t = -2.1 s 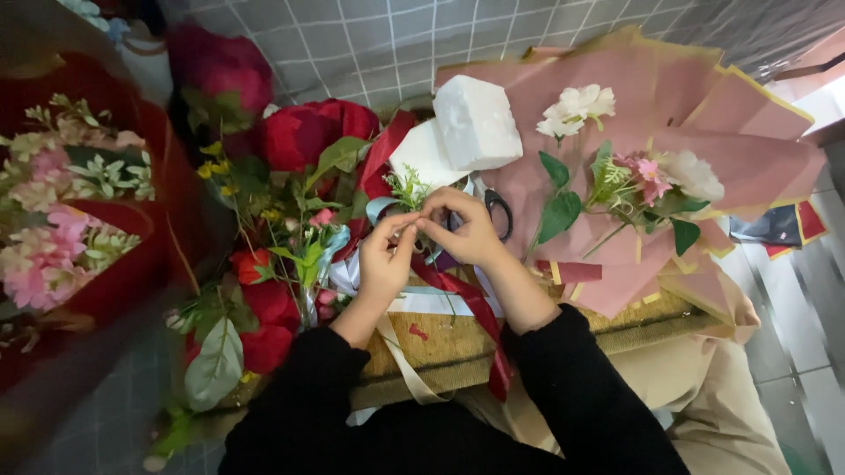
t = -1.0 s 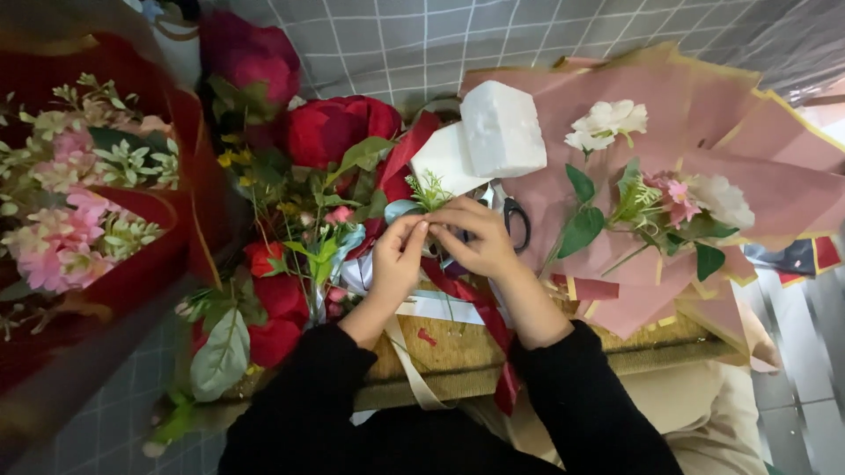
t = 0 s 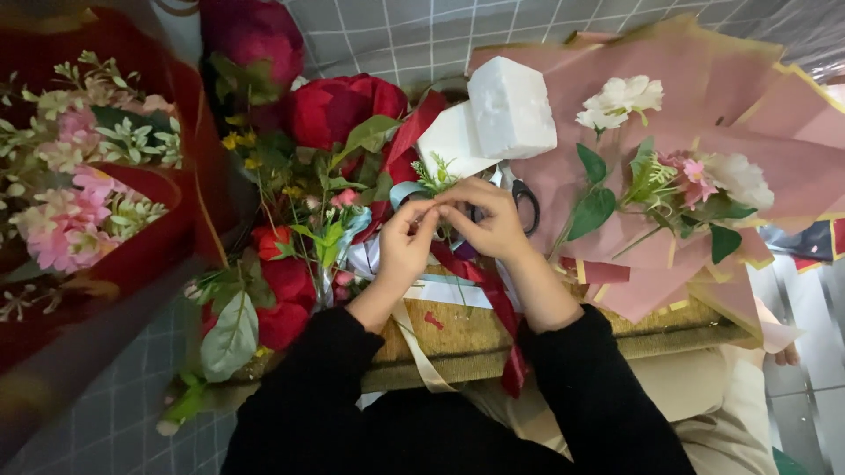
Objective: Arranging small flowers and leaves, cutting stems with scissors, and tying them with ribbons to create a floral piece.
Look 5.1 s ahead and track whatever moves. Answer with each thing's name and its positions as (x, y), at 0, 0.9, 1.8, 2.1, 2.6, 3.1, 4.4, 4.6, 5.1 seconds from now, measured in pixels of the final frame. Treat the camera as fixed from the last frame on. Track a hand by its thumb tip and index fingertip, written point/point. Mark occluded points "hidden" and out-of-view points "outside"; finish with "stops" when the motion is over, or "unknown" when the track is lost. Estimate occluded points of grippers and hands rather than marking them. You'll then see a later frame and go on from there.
right hand: (438, 204)/(435, 199) (439, 199)/(439, 199) (443, 204)/(444, 204) (438, 209)/(450, 202) (436, 212)/(464, 207) (436, 203)/(451, 199) (434, 205)/(438, 199) (435, 204)/(435, 193) (440, 203)/(434, 201)

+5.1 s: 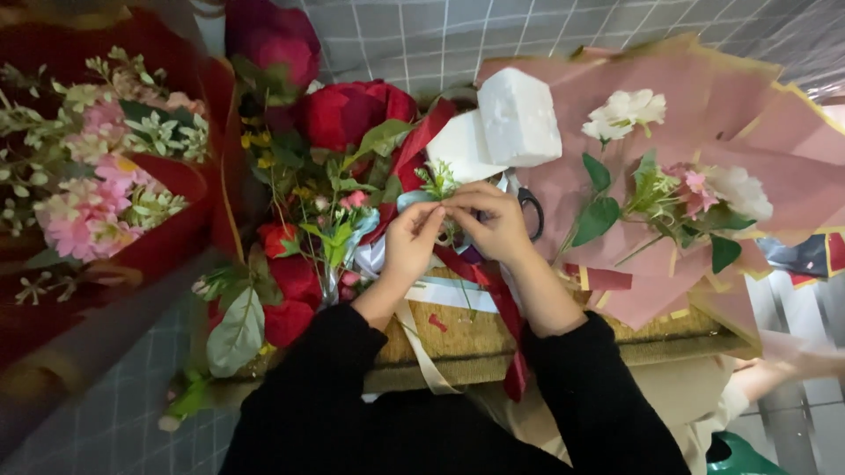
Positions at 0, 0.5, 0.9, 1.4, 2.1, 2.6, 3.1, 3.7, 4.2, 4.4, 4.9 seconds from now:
left hand: (443, 211)/(445, 205) (444, 208)/(443, 202) (443, 213)/(446, 206) (444, 210)/(451, 211) (445, 204)/(447, 195) (448, 216)/(446, 203) (445, 220)/(444, 203) (451, 222)/(442, 202) (447, 227)/(444, 202) (443, 228)/(444, 209) (448, 216)/(445, 212)

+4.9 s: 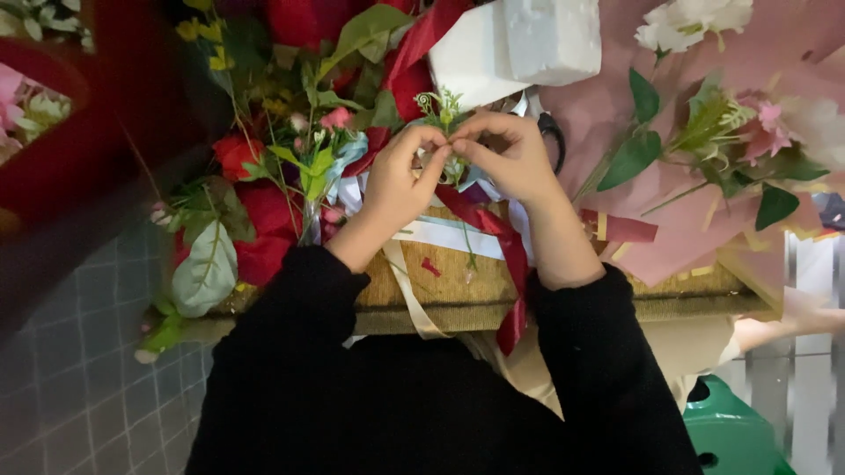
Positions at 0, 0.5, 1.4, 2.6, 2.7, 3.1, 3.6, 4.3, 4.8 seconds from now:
small green leafy sprig: (449, 125) (449, 123) (449, 126) (452, 134) (453, 137) (456, 142) (460, 149) (455, 147) (456, 142)
left hand: (449, 148)/(445, 142) (452, 152)/(447, 141) (450, 150)/(448, 147) (459, 160)/(449, 159) (458, 161)/(449, 156) (453, 158)/(447, 137) (452, 164)/(454, 143) (452, 159)/(448, 135) (452, 157)/(446, 130)
right hand: (448, 141)/(452, 136) (445, 143)/(453, 136) (448, 149)/(458, 141) (455, 140)/(451, 138) (458, 139)/(454, 139) (458, 140)/(457, 143) (457, 152)/(465, 155) (453, 150)/(449, 141) (455, 146)/(454, 141)

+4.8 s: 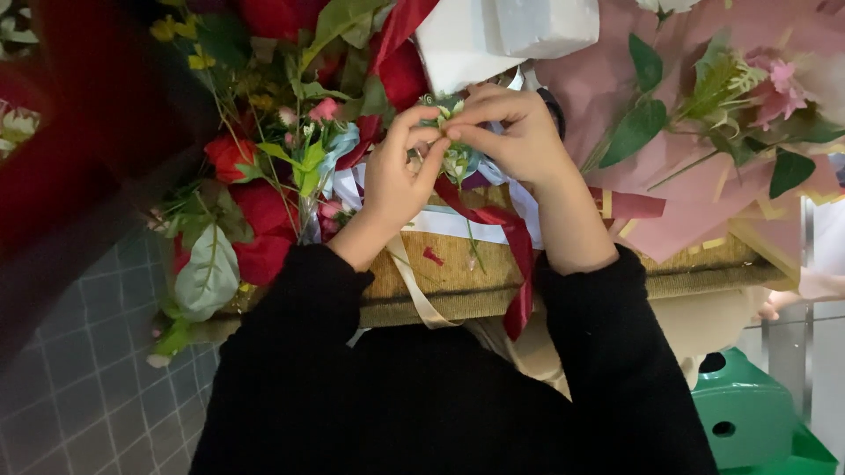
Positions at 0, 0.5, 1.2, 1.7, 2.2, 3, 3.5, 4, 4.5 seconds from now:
left hand: (445, 143)/(437, 115) (438, 139)/(428, 112) (444, 143)/(430, 116) (448, 153)/(440, 136) (452, 148)/(439, 130) (452, 152)/(440, 130) (454, 151)/(449, 132) (451, 147)/(446, 132) (448, 145)/(443, 137)
right hand: (447, 130)/(445, 126) (445, 133)/(436, 128) (446, 129)/(444, 126) (444, 137)/(453, 130) (452, 119)/(448, 123) (445, 137)/(453, 139) (454, 122)/(465, 119) (451, 136)/(448, 130) (448, 132)/(450, 134)

